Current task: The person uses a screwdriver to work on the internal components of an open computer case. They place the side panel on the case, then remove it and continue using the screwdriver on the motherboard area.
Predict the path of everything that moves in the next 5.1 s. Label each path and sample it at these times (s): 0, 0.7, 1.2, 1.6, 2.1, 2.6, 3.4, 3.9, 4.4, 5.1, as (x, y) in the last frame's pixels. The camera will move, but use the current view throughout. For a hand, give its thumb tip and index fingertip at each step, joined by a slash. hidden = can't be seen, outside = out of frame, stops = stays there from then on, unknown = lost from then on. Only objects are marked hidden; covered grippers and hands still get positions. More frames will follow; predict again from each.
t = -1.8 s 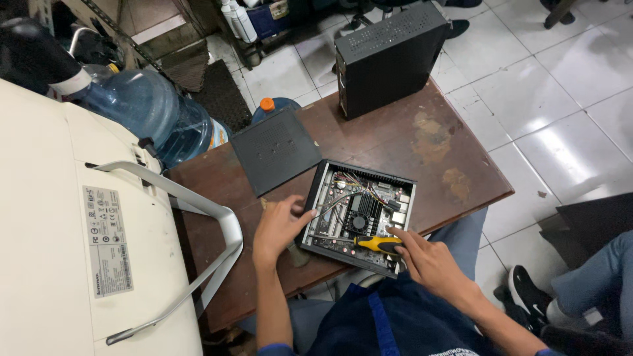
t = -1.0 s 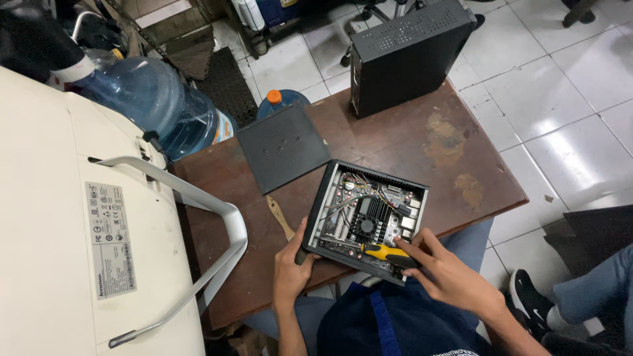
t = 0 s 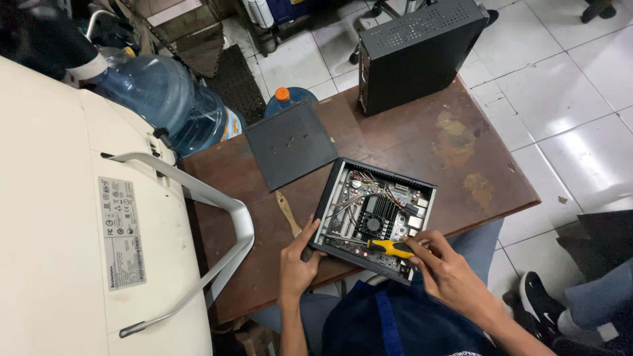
yellow and black screwdriver: (384, 246) (381, 250) (380, 253) (382, 255) (383, 255) (413, 239) (447, 162) (420, 160) stops
left hand: (321, 249)/(318, 220) (321, 251)/(317, 220) (319, 251)/(317, 219) (319, 251)/(317, 219) (321, 252)/(316, 220) (322, 251)/(317, 223) (342, 270)/(326, 243) (342, 268)/(326, 235) (385, 201)/(391, 179) (354, 192)/(364, 177)
right hand: (412, 260)/(404, 238) (411, 259)/(400, 240) (412, 267)/(402, 247) (412, 266)/(404, 244) (410, 263)/(402, 239) (444, 244)/(441, 226) (462, 176)/(467, 170) (431, 178)/(433, 173) (426, 179)/(431, 168) (424, 180)/(428, 168)

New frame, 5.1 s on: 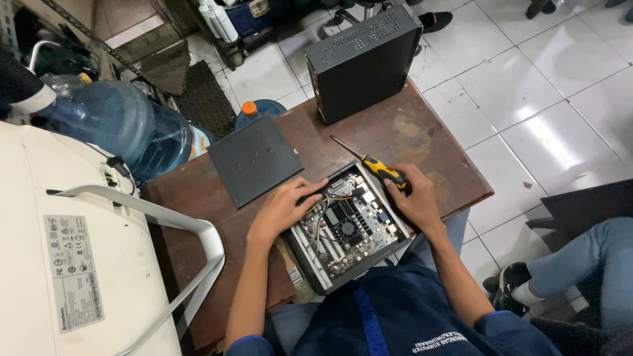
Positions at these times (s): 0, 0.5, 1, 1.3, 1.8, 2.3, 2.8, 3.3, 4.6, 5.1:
mini computer case with fan: (345, 226) (344, 227) (342, 223) (341, 224) (341, 225) (337, 225) (335, 223) (337, 224) (337, 240) (337, 240)
black vented side panel: (255, 160) (255, 160) (255, 160) (255, 160) (255, 160) (255, 160) (255, 160) (255, 158) (228, 187) (330, 208)
left hand: (318, 199)/(327, 184) (308, 198)/(320, 185) (307, 193)/(318, 181) (306, 193)/(316, 181) (305, 195)/(315, 182) (302, 193)/(312, 183) (268, 176)/(259, 162) (268, 192)/(254, 181) (160, 213)/(178, 210) (275, 173)/(279, 179)
right hand: (386, 181)/(388, 168) (382, 182)/(385, 171) (386, 180)/(383, 176) (387, 178)/(386, 173) (400, 173)/(394, 170) (392, 194)/(383, 179) (383, 207)/(374, 180) (401, 208)/(379, 175) (378, 201)/(381, 169) (377, 208)/(366, 198)

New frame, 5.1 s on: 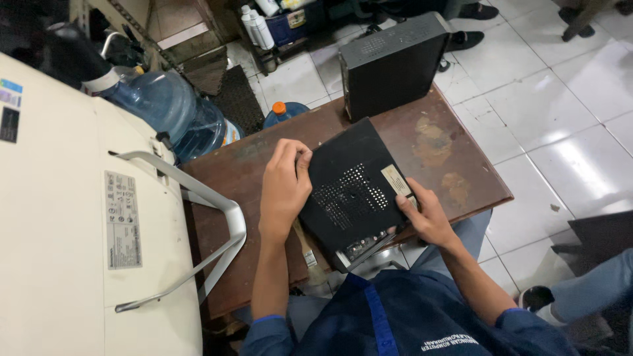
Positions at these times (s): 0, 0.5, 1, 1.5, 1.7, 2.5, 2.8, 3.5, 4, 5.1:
mini computer case with fan: (356, 222) (356, 222) (356, 222) (356, 222) (356, 222) (353, 208) (355, 208) (358, 208) (351, 204) (287, 175)
black vented side panel: (351, 190) (358, 207) (360, 204) (357, 204) (358, 204) (357, 205) (357, 205) (358, 207) (353, 204) (290, 173)
left hand: (305, 150)/(308, 157) (325, 176)/(322, 180) (327, 169)/(324, 178) (327, 173)/(320, 177) (326, 174)/(326, 171) (323, 181)/(328, 168) (325, 179)/(330, 167) (325, 171)/(328, 169) (339, 248)/(299, 210) (291, 223)/(273, 190)
right hand: (396, 195)/(386, 186) (396, 200)/(386, 186) (392, 220)/(406, 187) (389, 224)/(406, 192) (389, 224)/(405, 190) (386, 216)/(400, 185) (387, 215)/(399, 190) (390, 210)/(394, 185) (392, 209)/(395, 184) (318, 183)/(327, 150)

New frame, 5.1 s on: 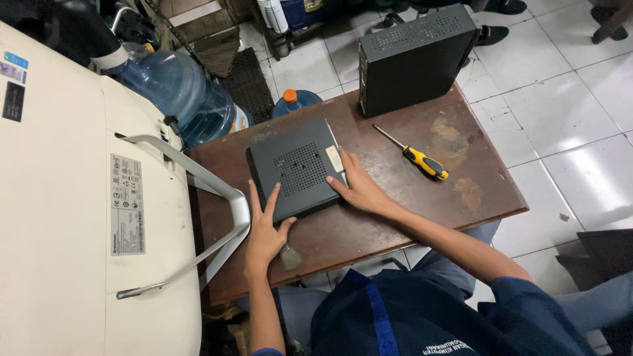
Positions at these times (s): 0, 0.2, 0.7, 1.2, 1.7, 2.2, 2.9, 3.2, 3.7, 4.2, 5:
mini computer case with fan: (296, 173) (289, 168) (283, 163) (276, 153) (275, 147) (276, 147) (270, 134) (262, 122) stops
black vented side panel: (298, 168) (291, 163) (285, 159) (278, 148) (276, 142) (276, 141) (272, 132) (265, 130) (265, 136) stops
left hand: (296, 218)/(279, 183) (284, 211)/(270, 179) (279, 207)/(263, 176) (272, 194)/(255, 163) (269, 189)/(252, 160) (248, 148)/(225, 149) (246, 140)/(220, 130) (246, 140)/(210, 126) (248, 144)/(209, 132) (249, 145)/(208, 138) (249, 138)/(197, 130)
right hand: (326, 180)/(337, 146) (317, 177)/(330, 143) (309, 175)/(323, 137) (301, 164)/(316, 128) (297, 158)/(311, 124) (297, 131)/(310, 117) (302, 132)/(309, 108) (299, 130)/(311, 106) (297, 137)/(304, 84) (295, 143)/(306, 86) (290, 143)/(308, 88)

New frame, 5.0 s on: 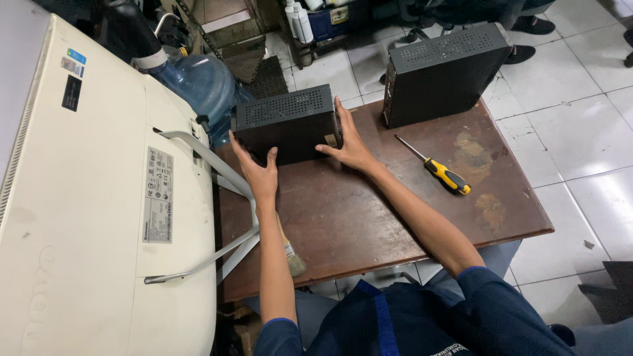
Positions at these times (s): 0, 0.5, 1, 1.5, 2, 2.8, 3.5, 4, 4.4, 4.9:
mini computer case with heatsink: (443, 74) (443, 74) (440, 77) (460, 73) (443, 173) (387, 221) (380, 215) (378, 213) (377, 214) (378, 206)
left hand: (275, 140)/(227, 129) (257, 150)/(223, 139) (251, 154)/(225, 144) (248, 155)/(224, 146) (261, 168)/(260, 157) (344, 206)/(340, 208) (338, 194)/(339, 190) (336, 189)/(341, 181) (335, 193)/(340, 180) (342, 204)/(330, 171)
right hand: (314, 147)/(336, 95) (378, 105)/(389, 56) (444, 91)/(426, 35) (457, 95)/(439, 59) (467, 186)/(463, 182) (416, 246)/(409, 248) (406, 248)/(413, 241) (390, 258)/(401, 251) (398, 257)/(400, 237) (415, 243)/(430, 195)

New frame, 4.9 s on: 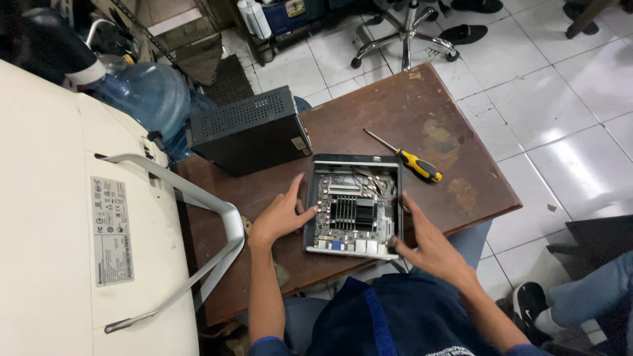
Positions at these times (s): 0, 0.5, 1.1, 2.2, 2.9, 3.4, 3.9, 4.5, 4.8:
yellow and black screwdriver: (408, 159) (408, 159) (431, 166) (379, 235) (379, 235) (380, 234) (380, 235) (377, 239) (375, 241)
mini computer case with heatsink: (353, 207) (358, 207) (364, 208) (377, 206) stops
left hand: (317, 210)/(300, 176) (312, 186)/(311, 173) (314, 197)/(312, 185) (326, 203)/(326, 187) stops
right hand: (394, 240)/(403, 189) (396, 192)/(385, 162) (442, 182)/(445, 166) (395, 248)/(391, 231) (393, 249)/(391, 230) (394, 248)/(392, 229) (396, 248)/(392, 229) (391, 256)/(382, 232) (388, 259)/(380, 235)

